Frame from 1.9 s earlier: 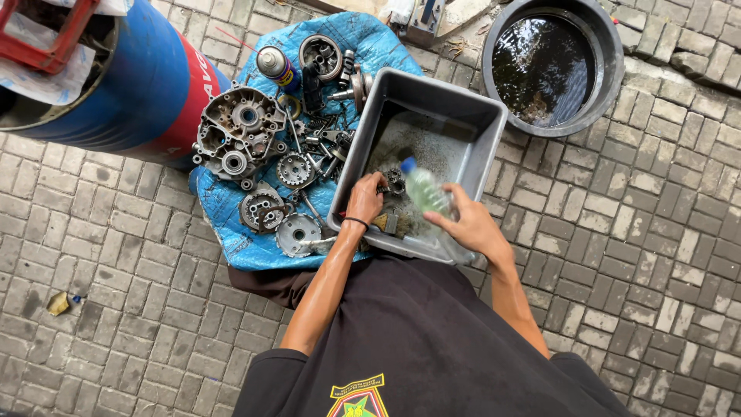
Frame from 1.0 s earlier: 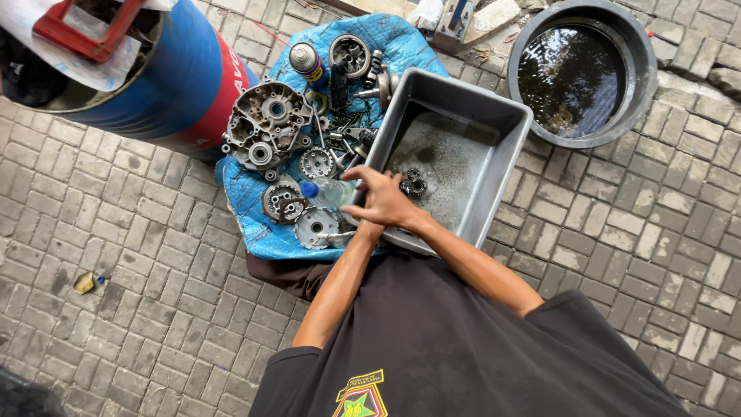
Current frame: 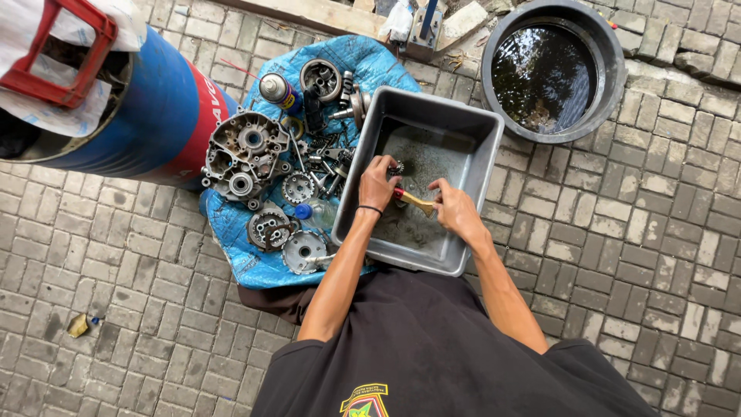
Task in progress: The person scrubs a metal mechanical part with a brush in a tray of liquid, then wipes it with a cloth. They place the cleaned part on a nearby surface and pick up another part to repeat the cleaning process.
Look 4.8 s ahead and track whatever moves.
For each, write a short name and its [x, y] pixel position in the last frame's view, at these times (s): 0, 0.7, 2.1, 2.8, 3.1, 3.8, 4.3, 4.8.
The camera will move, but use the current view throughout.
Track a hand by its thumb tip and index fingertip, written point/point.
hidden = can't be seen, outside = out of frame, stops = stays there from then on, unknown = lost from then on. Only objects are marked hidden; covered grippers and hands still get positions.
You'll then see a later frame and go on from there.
wooden brush with red-tipped handle: [416, 202] [425, 154] [416, 163] [413, 164] [408, 134] [412, 150] [424, 140] [414, 144]
left hand: [401, 180]/[394, 168] [399, 180]/[397, 164] [400, 179]/[396, 161] [400, 177]/[394, 159] [395, 177]/[391, 158] [393, 175]/[390, 161] [401, 174]/[392, 143] [400, 172]/[391, 160]
right hand: [433, 207]/[430, 189] [418, 160]/[420, 152] [413, 167]/[410, 157] [411, 169]/[407, 158] [403, 139]/[397, 128] [405, 160]/[402, 151] [418, 141]/[415, 135] [405, 149]/[405, 145]

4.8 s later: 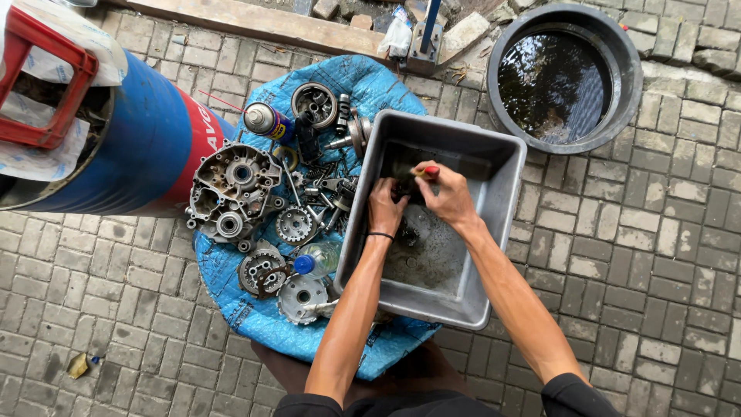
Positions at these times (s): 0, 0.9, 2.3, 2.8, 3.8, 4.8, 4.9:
wooden brush with red-tipped handle: [424, 171] [429, 172] [423, 178] [444, 162] [445, 163] [423, 177] [419, 179]
left hand: [408, 199]/[398, 186] [406, 199]/[398, 184] [407, 199]/[399, 185] [404, 179]/[400, 191] [416, 208]/[415, 186] [412, 201]/[401, 187] [409, 201]/[400, 186]
right hand: [414, 177]/[413, 173] [422, 173]/[419, 168] [414, 185]/[415, 180] [433, 163]/[437, 158] [430, 164]/[435, 159] [413, 181]/[413, 177] [408, 190]/[412, 185]

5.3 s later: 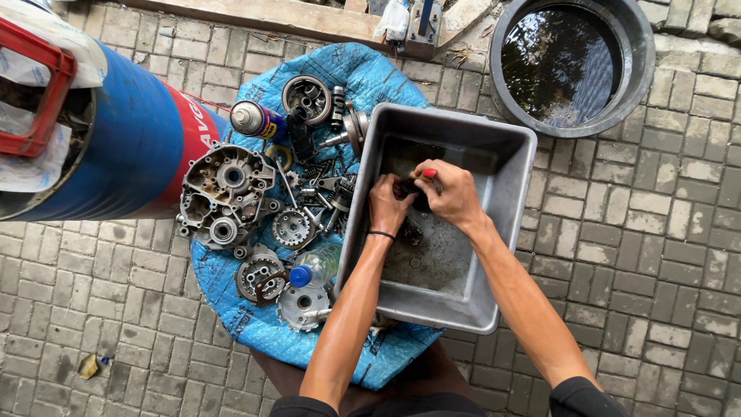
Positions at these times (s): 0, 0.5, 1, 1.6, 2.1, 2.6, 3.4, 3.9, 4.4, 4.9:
wooden brush with red-tipped handle: [424, 175] [438, 163] [425, 171] [416, 172] [424, 163] [428, 162] [428, 163] [470, 203] [471, 224] [471, 219]
left hand: [414, 197]/[401, 184] [414, 194]/[403, 170] [416, 195]/[402, 180] [414, 193]/[400, 174] [415, 194]/[403, 173] [415, 190]/[403, 171] [413, 192]/[402, 171] [415, 196]/[403, 173] [416, 193]/[406, 177] [399, 248]/[395, 224]
right hand: [411, 180]/[414, 177] [426, 172]/[438, 171] [416, 172]/[417, 171] [407, 179]/[411, 174] [414, 172]/[417, 166] [414, 175]/[420, 168] [415, 175]/[421, 169] [462, 207]/[463, 197] [463, 231]/[463, 220] [460, 225]/[462, 212]

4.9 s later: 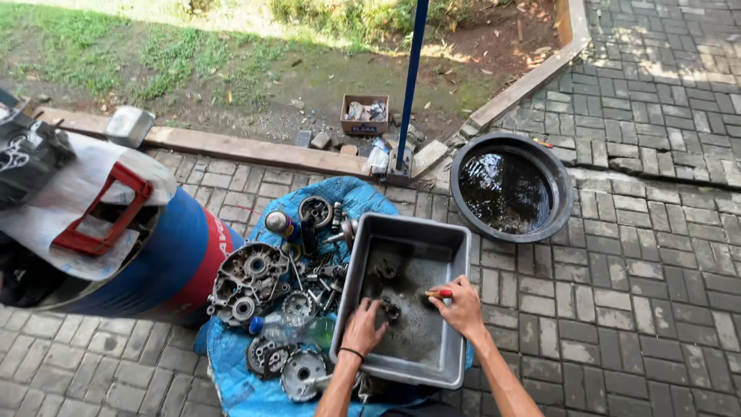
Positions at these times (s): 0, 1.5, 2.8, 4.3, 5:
wooden brush with red-tipped handle: [438, 294] [401, 278] [410, 281] [398, 289] [396, 294]
small dark metal gear: [390, 310] [391, 294] [391, 300] [388, 310] [387, 311]
left hand: [386, 323]/[382, 304] [394, 293]/[388, 273] [388, 316]/[385, 284] [393, 323]/[384, 303] [393, 322]/[386, 299]
right hand: [430, 299]/[431, 289] [393, 285]/[398, 284] [401, 286]/[402, 282] [393, 297]/[391, 291] [389, 303]/[390, 298]

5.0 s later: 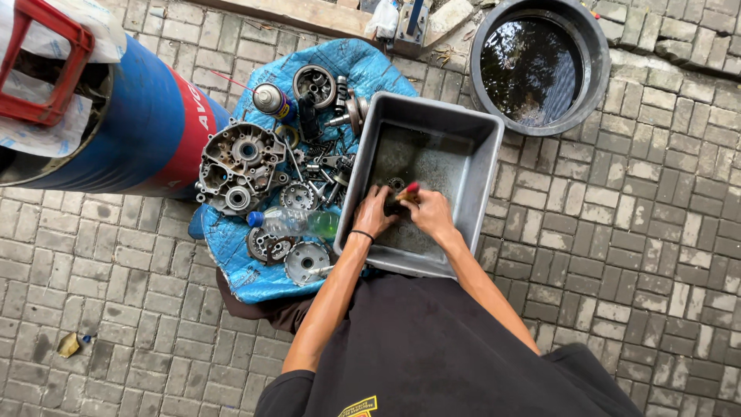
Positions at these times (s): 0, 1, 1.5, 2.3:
wooden brush with red-tipped handle: [406, 192] [419, 195] [421, 184] [419, 148]
left hand: [398, 218]/[392, 194] [387, 196]/[387, 202] [390, 200]/[383, 208] [385, 201]/[386, 180]
right hand: [399, 201]/[400, 196] [405, 201]/[406, 195] [408, 189]/[409, 184] [410, 151]/[410, 138]

